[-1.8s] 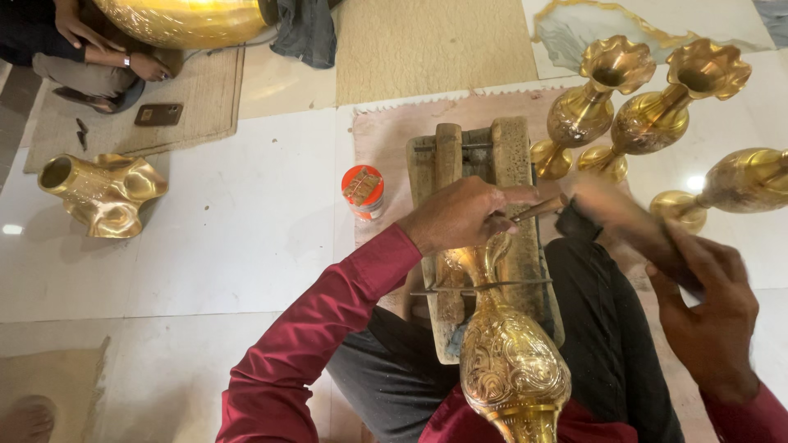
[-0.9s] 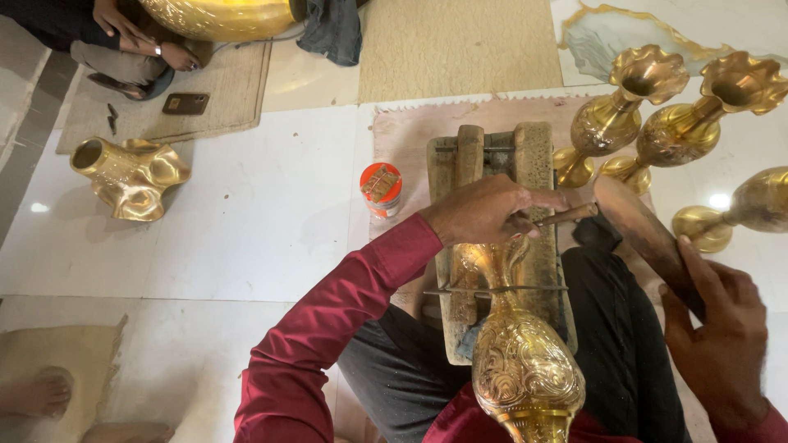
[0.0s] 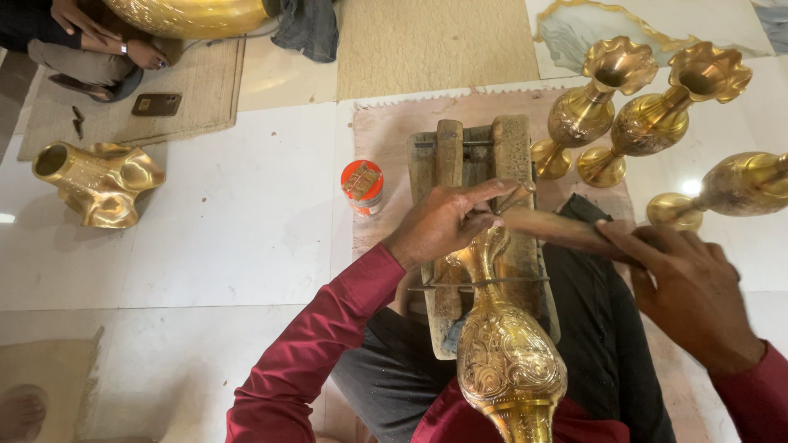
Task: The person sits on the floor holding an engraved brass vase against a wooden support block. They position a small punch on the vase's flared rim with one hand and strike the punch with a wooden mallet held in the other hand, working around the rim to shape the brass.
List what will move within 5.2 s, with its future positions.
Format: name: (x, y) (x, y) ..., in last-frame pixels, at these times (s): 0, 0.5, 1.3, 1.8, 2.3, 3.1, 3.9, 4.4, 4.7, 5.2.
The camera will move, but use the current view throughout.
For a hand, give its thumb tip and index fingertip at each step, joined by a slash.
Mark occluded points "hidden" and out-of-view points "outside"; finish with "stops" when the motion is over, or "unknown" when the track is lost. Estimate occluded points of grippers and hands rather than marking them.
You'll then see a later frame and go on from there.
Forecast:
flat wooden mallet: (576, 235) (660, 183) (614, 210) (655, 210) (686, 202) (630, 186) (589, 205) (591, 207) (645, 205) (654, 202)
small metal punch: (510, 203) (511, 201) (514, 203) (518, 205) (520, 203) (484, 211) (485, 212) (490, 214) (494, 214) (499, 211)
left hand: (501, 225)/(517, 178) (503, 224)/(519, 178) (503, 228)/(525, 185) (504, 227)/(527, 185) (501, 225)/(527, 186) (481, 230)/(492, 193) (482, 230)/(498, 195) (482, 231)/(502, 199) stops
right hand: (632, 265)/(609, 222) (649, 235)/(665, 181) (638, 250)/(649, 200) (644, 251)/(664, 205) (640, 255)/(665, 222) (644, 236)/(650, 173) (645, 238)/(626, 191) (644, 233)/(635, 194) (648, 243)/(654, 190) (635, 249)/(653, 198)

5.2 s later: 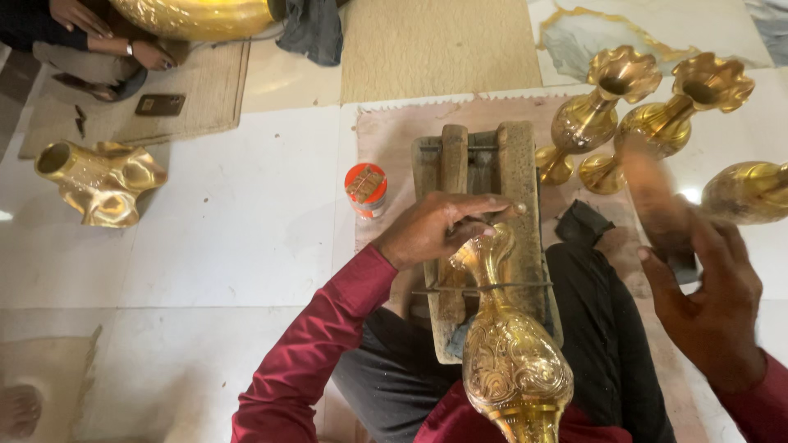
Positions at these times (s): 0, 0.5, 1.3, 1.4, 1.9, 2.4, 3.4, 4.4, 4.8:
flat wooden mallet: (659, 209) (590, 255) (571, 312) (569, 313) (579, 253) (579, 206) (575, 199) (584, 236) (635, 171)
small metal punch: (504, 215) (450, 211) (415, 323) (412, 324) (436, 231) (464, 217) (468, 218) (483, 210) (479, 207)
left hand: (483, 233)/(509, 201) (473, 215)/(476, 192) (437, 319)/(400, 301) (436, 324)/(400, 306) (461, 240)/(456, 208) (472, 235)/(474, 199) (470, 236)/(478, 202) (481, 233)/(488, 197) (480, 230)/(485, 190)
right hand: (639, 256)/(658, 205) (605, 311)/(613, 266) (542, 374)/(534, 331) (543, 380)/(535, 331) (583, 311)/(594, 268) (618, 255)/(614, 189) (637, 233)/(611, 180) (623, 272)/(600, 220) (649, 222)/(654, 154)

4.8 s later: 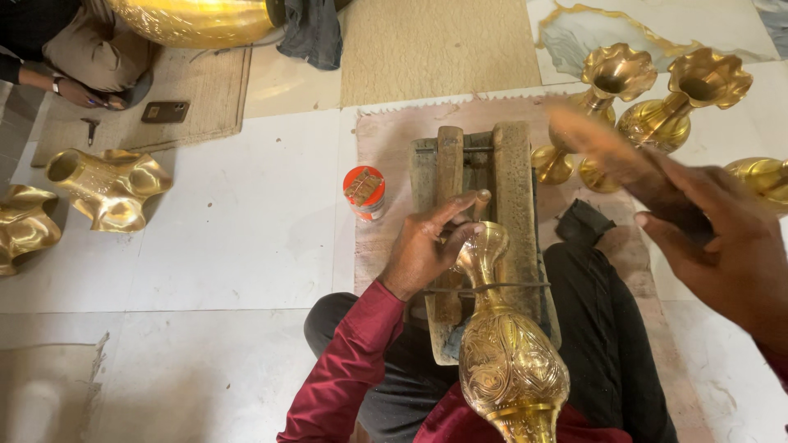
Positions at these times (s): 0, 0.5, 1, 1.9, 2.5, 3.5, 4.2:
flat wooden mallet: (630, 170) (612, 176) (610, 186) (565, 240) (665, 201) (621, 231) (620, 230)
small metal punch: (475, 208) (479, 211) (482, 212) (488, 210) (516, 213) (523, 217) (525, 216)
left hand: (476, 231)/(480, 192) (477, 234)/(480, 197) (476, 233)/(480, 196) (489, 231)/(502, 194) (500, 234)/(522, 195) (504, 237)/(530, 201) (507, 237)/(536, 197)
right hand: (645, 222)/(649, 153) (632, 228)/(620, 169) (627, 233)/(634, 173) (605, 283)/(586, 230) (644, 261)/(659, 205) (657, 271)/(661, 235) (656, 277)/(666, 231)

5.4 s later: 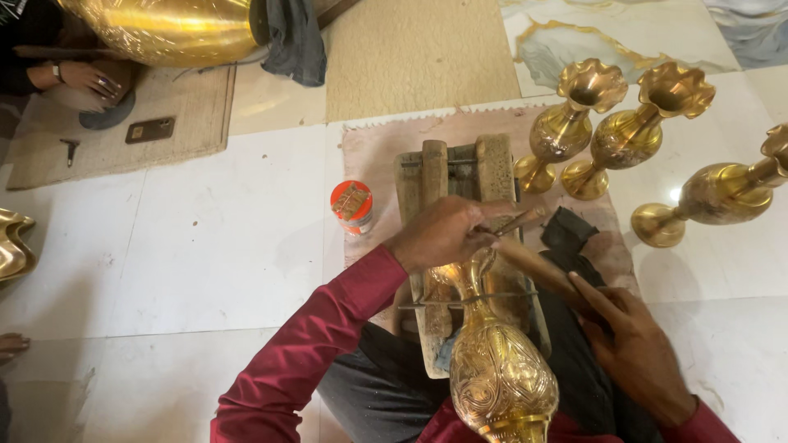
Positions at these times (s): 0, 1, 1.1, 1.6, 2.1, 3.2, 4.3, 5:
flat wooden mallet: (554, 278) (668, 229) (612, 244) (628, 252) (663, 253) (665, 264) (708, 341) (648, 368)
small metal punch: (515, 224) (519, 228) (518, 228) (525, 230) (528, 230) (532, 227) (420, 389) hidden
left hand: (502, 246)/(524, 206) (502, 244)/(527, 208) (502, 246)/(527, 209) (501, 245)/(532, 212) (500, 244)/(535, 214) (497, 243)/(541, 211) (448, 386)/(427, 375) (501, 436)/(493, 428)
right hand: (583, 323)/(579, 273) (639, 283)/(654, 243) (639, 288)/(651, 246) (637, 291)/(658, 244) (639, 292)/(662, 253) (641, 303)/(671, 262) (681, 351)/(722, 333) (641, 344)/(667, 323)

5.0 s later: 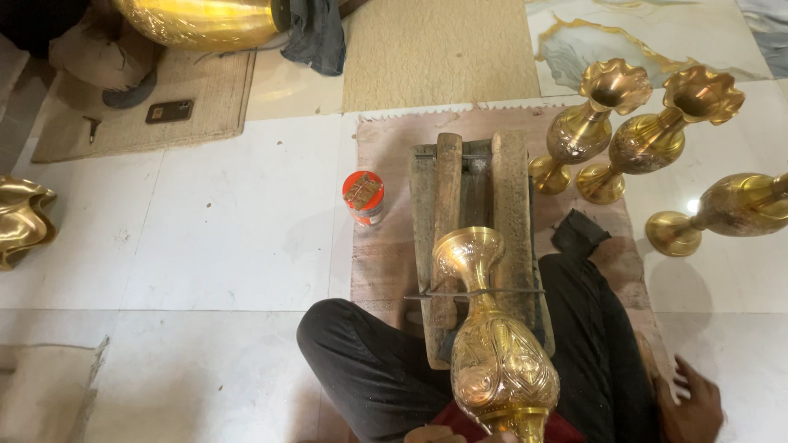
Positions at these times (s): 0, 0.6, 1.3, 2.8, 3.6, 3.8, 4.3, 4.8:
engraved brass vase: (501, 359) (500, 354) (534, 241) (286, 215) stops
engraved brass vase: (580, 133) (580, 133) (580, 133) (580, 133) (569, 141) (601, 146) (501, 309) (510, 346)
small metal punch: hidden hidden (370, 360) hidden (336, 286) (393, 289) (410, 327) (429, 366)
left hand: (499, 431)/(492, 422) outside (410, 342)/(394, 336) (285, 191)/(262, 187) (351, 285)/(343, 276) (416, 278)/(418, 265) (447, 331)/(468, 338) (457, 365)/(464, 345)
right hand: (647, 352)/(675, 333) (506, 401)/(558, 370) (559, 213)/(541, 190) (625, 115)/(608, 122) (606, 134)/(613, 118) (659, 227)/(670, 171) (548, 425)/(528, 398) (559, 373)/(531, 356)

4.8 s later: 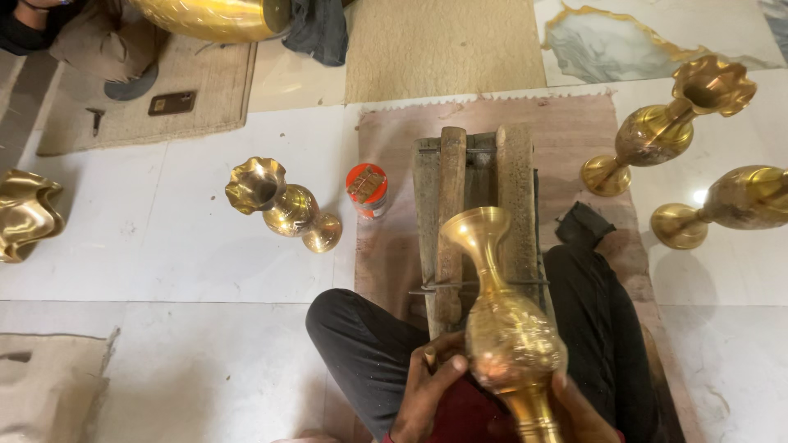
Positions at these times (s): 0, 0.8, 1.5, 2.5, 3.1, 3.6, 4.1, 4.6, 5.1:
engraved brass vase: (512, 338) (586, 376) (517, 374) (502, 373) stops
flat wooden mallet: (662, 377) (662, 377) (662, 377) (662, 377) (662, 377) (662, 377) (662, 377) (665, 367) (672, 350)
small metal punch: (432, 358) (451, 256) (447, 253) (419, 301) (386, 297) (376, 276) (390, 246) (420, 246) (459, 213)
dark retaining cord loop: (468, 285) (499, 292) (505, 263) (487, 280) stops
left hand: (460, 357)/(467, 337) (467, 257)/(462, 257) (472, 246)/(474, 237) (448, 295)/(444, 283) (399, 295)/(392, 282) (385, 262)/(382, 266) (401, 264)/(379, 227) (434, 262)/(420, 228) (477, 236)/(467, 199)
right hand: (561, 365)/(534, 348) (635, 440)/(590, 395) (535, 422)/(534, 384) (507, 432)/(500, 379) (578, 376)/(550, 370) (636, 408)/(645, 416) (624, 421)/(639, 427) (654, 408)/(680, 410) (655, 368)/(665, 376)

